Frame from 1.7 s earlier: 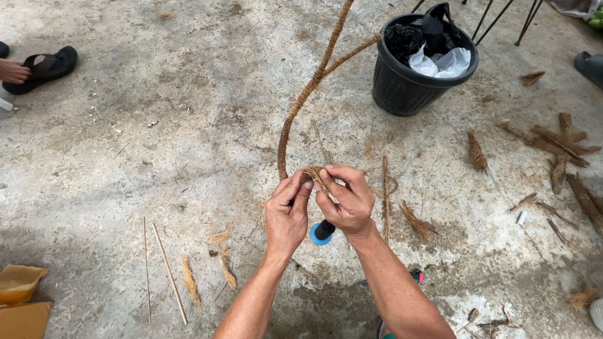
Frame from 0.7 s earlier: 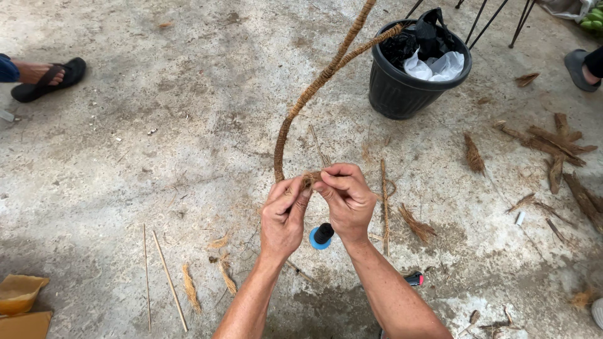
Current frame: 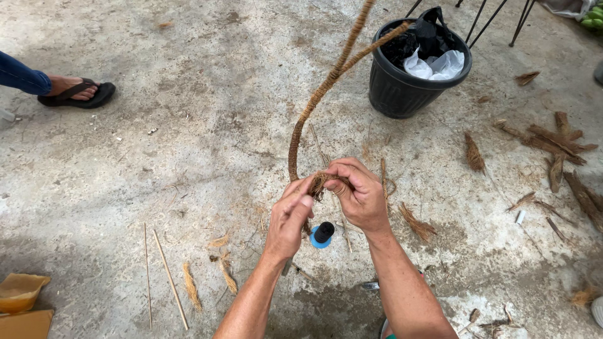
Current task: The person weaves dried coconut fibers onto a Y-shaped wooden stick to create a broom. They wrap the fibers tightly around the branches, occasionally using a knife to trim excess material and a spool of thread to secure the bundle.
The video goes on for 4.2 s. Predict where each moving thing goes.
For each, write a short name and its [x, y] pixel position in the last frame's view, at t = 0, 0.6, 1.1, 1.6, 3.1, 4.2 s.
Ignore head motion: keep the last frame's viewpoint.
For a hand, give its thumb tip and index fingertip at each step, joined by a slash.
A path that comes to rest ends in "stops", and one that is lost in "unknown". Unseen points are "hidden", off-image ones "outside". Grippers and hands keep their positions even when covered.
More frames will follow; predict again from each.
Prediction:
Y-shaped fiber-wrapped stick: [296, 135] [292, 143] [282, 142] [282, 139] [287, 138] [300, 146]
bundle of brown coconut fiber: [318, 183] [302, 195] [306, 195] [305, 193] [308, 186] [316, 181]
left hand: [310, 198]/[315, 178] [289, 176]/[303, 188] [300, 184]/[316, 186] [297, 185]/[314, 188] [299, 192]/[309, 171] [313, 194]/[319, 179]
right hand: [324, 184]/[324, 173] [310, 190]/[307, 182] [311, 191]/[309, 180] [313, 188]/[311, 175] [313, 185]/[315, 168] [329, 176]/[328, 155]

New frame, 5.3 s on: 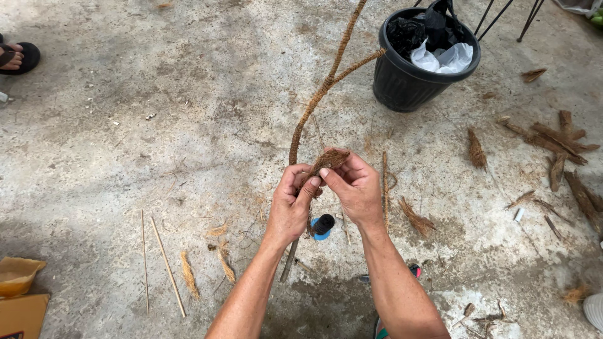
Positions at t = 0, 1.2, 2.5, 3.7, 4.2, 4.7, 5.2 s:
Y-shaped fiber-wrapped stick: [297, 137] [306, 140] [315, 143] [309, 157] [313, 157] [305, 148] [300, 148]
bundle of brown coconut fiber: [323, 168] [322, 172] [317, 177] [313, 186] [321, 188] [314, 190] [311, 190]
small strip of coconut husk: hidden hidden hidden [254, 171] [251, 192] [248, 213] [248, 213]
left hand: [317, 181]/[315, 171] [311, 177]/[310, 174] [297, 175]/[298, 175] [248, 165]/[250, 165] [239, 182]/[236, 180] [308, 180]/[314, 172] [299, 180]/[301, 167]
right hand: [324, 172]/[326, 151] [319, 175]/[321, 163] [318, 176]/[320, 160] [311, 187]/[310, 177] [325, 186]/[322, 176] [318, 190]/[314, 178] [318, 189]/[315, 178]

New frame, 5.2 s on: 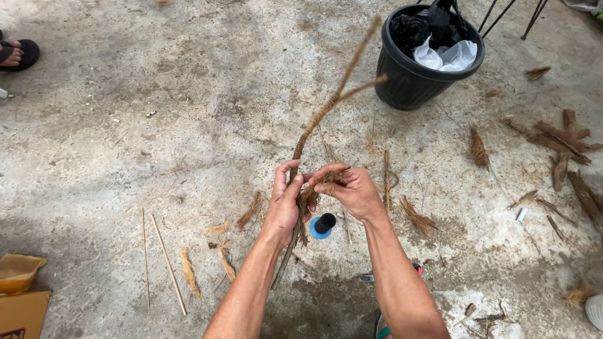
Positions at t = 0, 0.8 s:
left hand: [299, 178]/[302, 165] [297, 187]/[313, 178]

